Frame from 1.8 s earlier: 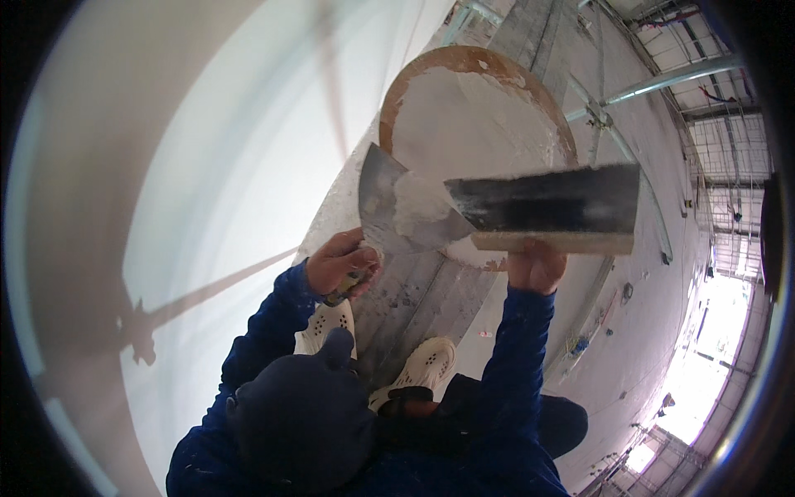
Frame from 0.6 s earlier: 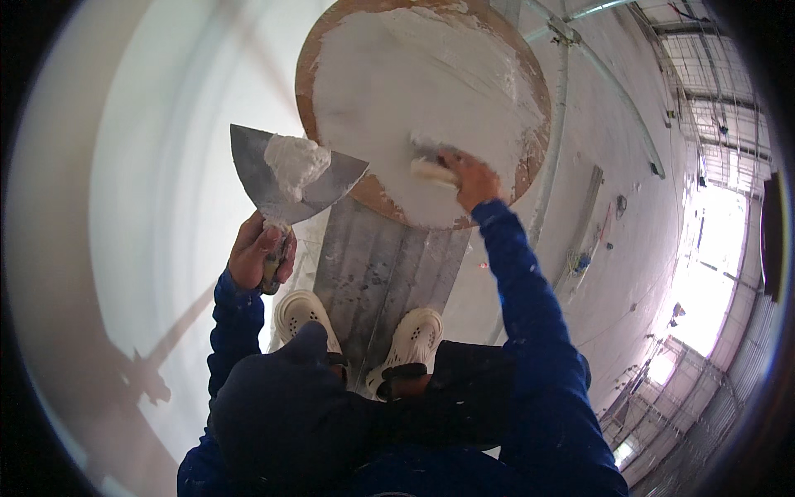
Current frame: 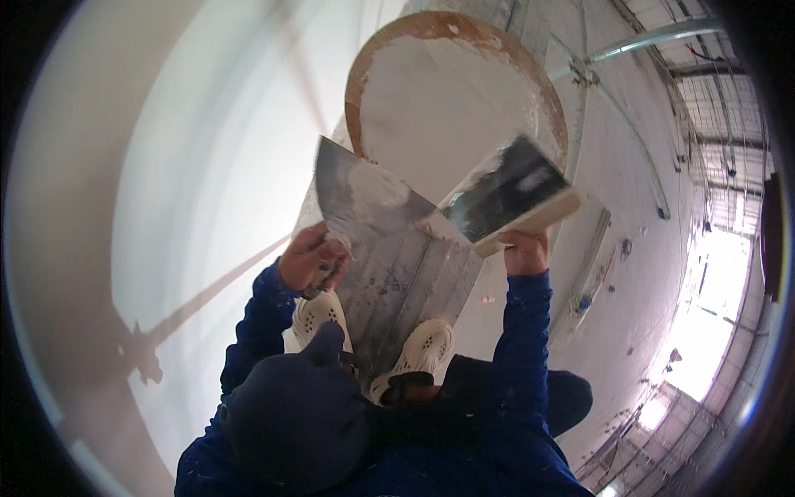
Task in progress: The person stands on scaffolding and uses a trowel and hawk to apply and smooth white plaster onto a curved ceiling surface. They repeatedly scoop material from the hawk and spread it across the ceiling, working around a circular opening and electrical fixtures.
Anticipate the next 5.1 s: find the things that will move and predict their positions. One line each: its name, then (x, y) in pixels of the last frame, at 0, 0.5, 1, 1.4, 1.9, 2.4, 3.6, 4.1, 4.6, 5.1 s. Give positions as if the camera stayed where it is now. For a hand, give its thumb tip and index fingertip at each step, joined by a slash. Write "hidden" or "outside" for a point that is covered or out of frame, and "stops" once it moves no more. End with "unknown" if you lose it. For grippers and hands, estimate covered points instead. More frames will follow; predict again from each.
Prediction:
triangular steel putty knife: (358, 205) (375, 222) (320, 186) (316, 185) (312, 185) (328, 180) (357, 166) (403, 185) (265, 149) (315, 419)
wide rectangular trowel with wooden grip: (512, 199) (509, 261) (478, 122) (415, 184) (492, 152) (488, 227) (442, 249) (429, 257) (516, 264) (495, 257)
left hand: (340, 242)/(347, 239) (353, 270)/(360, 276) (306, 231)/(322, 229) (302, 224)/(317, 219) (297, 224)/(309, 222) (308, 217)/(320, 215) (345, 236)/(355, 215) (358, 218)/(380, 189) (297, 230)/(309, 206) outside
right hand: (502, 238)/(516, 206) (462, 257)/(469, 225) (497, 155)/(491, 127) (442, 206)/(431, 177) (519, 162)/(499, 144) (509, 248)/(494, 219) (466, 264)/(453, 245) (462, 278)/(444, 259) (532, 280)/(521, 261) (526, 276)/(512, 250)

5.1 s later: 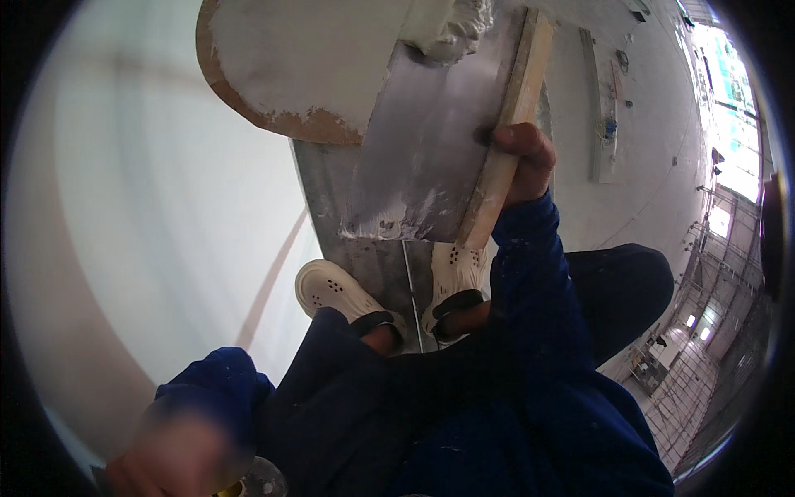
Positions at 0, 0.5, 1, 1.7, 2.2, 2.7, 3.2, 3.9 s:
wide rectangular trowel with wooden grip: (447, 130) (433, 119) hidden hidden hidden hidden hidden hidden
right hand: (504, 134)/(467, 108) (493, 123)/(450, 94) unknown

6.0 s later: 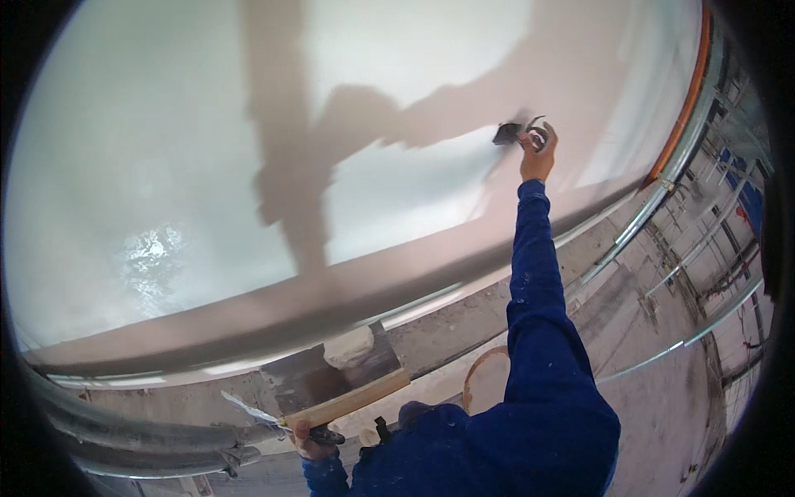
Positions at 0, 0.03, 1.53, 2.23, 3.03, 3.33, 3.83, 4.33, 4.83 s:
triangular steel putty knife: (255, 411) (254, 411) (313, 423) (296, 409) (302, 398) (301, 400) (300, 407) (279, 423) (267, 407)
wide rectangular trowel with wooden grip: (335, 376) (334, 374) (377, 362) (370, 359) (376, 351) (376, 355) (374, 361) (353, 373) (348, 368)
bundle of colored electrical wires: (533, 134) (530, 134) (501, 129) (508, 130) (518, 128) (523, 130) (503, 130) stops
left hand: (297, 424)/(296, 407) (296, 423)/(296, 406) (363, 418)/(340, 407) (347, 412)/(330, 398) (355, 399)/(339, 389) (355, 402)/(337, 391) (352, 411)/(334, 400) (332, 427)/(311, 414) (320, 416)/(308, 404)
right hand: (523, 131)/(542, 123) (519, 134)/(537, 125) (484, 129)/(487, 121) (513, 142)/(513, 131) (503, 141)/(518, 118) (511, 146)/(526, 126) (484, 142)/(495, 125) (501, 152)/(503, 127) (498, 149)/(497, 125)

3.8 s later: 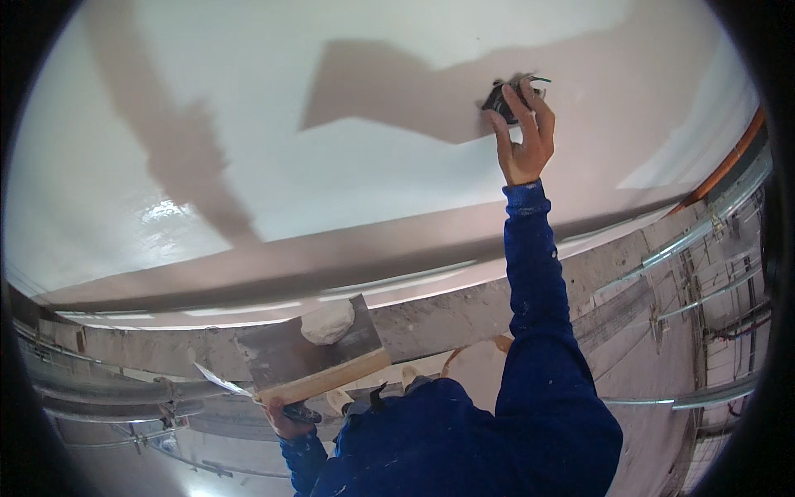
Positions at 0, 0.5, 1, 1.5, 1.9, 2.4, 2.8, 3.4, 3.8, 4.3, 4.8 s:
triangular steel putty knife: (226, 384) (207, 394) (200, 376) (196, 375) (200, 368) (203, 373) (193, 419) (207, 413) (216, 398) (194, 381) (193, 370)
wide rectangular trowel with wooden grip: (312, 352) (288, 359) (286, 353) (282, 351) (285, 345) (291, 352) (271, 380) (292, 378) (302, 367) (277, 364) (277, 358)
left hand: (270, 402)/(267, 381) (248, 412)/(243, 389) (242, 397)/(243, 378) (238, 394)/(240, 375) (240, 389)/(242, 371) (245, 396)/(243, 373) (237, 434)/(232, 411) (257, 430)/(255, 414) (261, 420)/(260, 403) (232, 404)/(234, 383) (229, 396)/(234, 377)
right hand: (485, 114)/(503, 91) (510, 132)/(514, 97) (506, 127)/(507, 91) (509, 127)/(509, 93) (495, 125)/(503, 97) (497, 114)/(504, 92) (501, 117)/(507, 104) (507, 106)/(505, 93) (505, 104)/(505, 98) (500, 109)/(509, 104) (493, 102)/(508, 97)

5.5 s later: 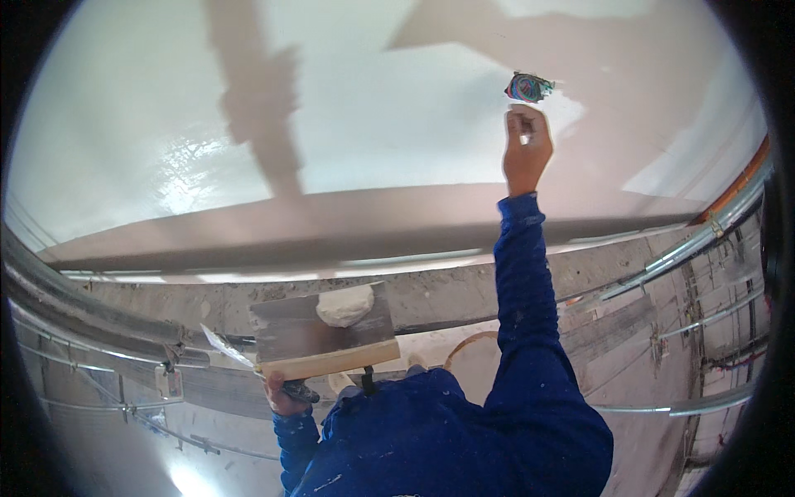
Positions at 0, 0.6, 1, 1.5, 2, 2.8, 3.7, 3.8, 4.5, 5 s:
triangular steel putty knife: (230, 349) (265, 340) (250, 329) (235, 324) (245, 318) (260, 315) (382, 311) (386, 309) (375, 290) (369, 279)
wide rectangular trowel with wooden grip: (325, 331) (364, 328) (346, 316) (328, 319) (334, 310) (355, 317) (476, 327) (482, 326) (472, 314) (454, 298)
left hand: (274, 376)/(269, 352) (313, 367)/(301, 342) (290, 354)/(291, 335) (277, 355)/(276, 337) (274, 339)/(274, 324) (299, 345)/(301, 330) (421, 347)/(414, 323) (424, 346)/(419, 323) (411, 325)/(416, 305) (394, 319)/(394, 312)
right hand: (515, 112)/(518, 108) (519, 35)/(530, 17) (513, 40)/(525, 20) (519, 29)/(537, 19) (525, 40)/(545, 23) (536, 30)/(560, 16) (435, 340)/(425, 338) (439, 342)/(428, 338) (455, 354)/(439, 341) (468, 333)/(465, 317)

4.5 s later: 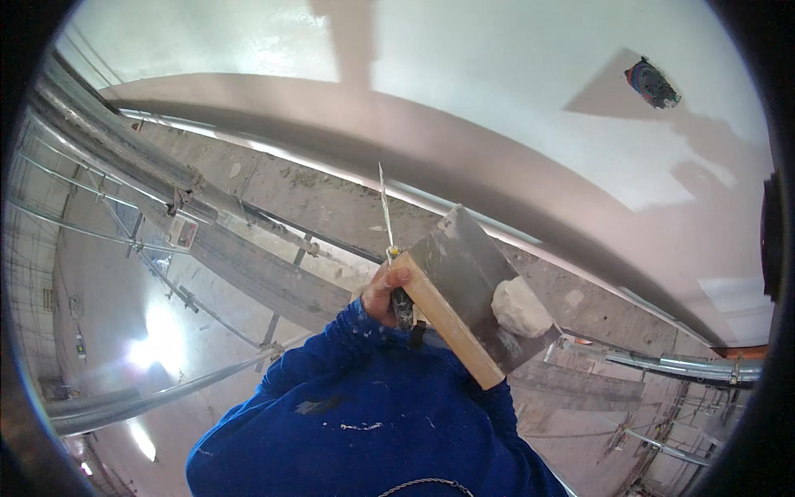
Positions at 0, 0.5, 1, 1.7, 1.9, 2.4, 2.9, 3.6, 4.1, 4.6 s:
triangular steel putty knife: (388, 217) (391, 205) (441, 296) (539, 303) (543, 349) (469, 347) (392, 324) (488, 375) (544, 403) (558, 395)
wide rectangular trowel with wooden grip: (475, 296) (467, 269) (491, 361) (493, 403) (494, 394) (470, 388) (475, 382) (497, 415) (525, 429) (522, 412)
left hand: (404, 272)/(425, 255) (394, 257)/(400, 251) (408, 286)/(392, 306) (505, 335)/(495, 336) (515, 350)/(527, 344) (455, 332)/(466, 336) (383, 325)/(386, 317) (478, 371)/(466, 373) (536, 398)/(521, 395) (541, 384)/(562, 385)
right hand: (438, 328)/(431, 305) (461, 314)/(469, 296) (467, 383)/(481, 375) (497, 426)/(507, 409) (509, 423)/(512, 403) (473, 407)/(476, 398) (474, 392)/(471, 393) (486, 424)/(492, 423) (509, 435)/(530, 425) (521, 435)/(523, 426)

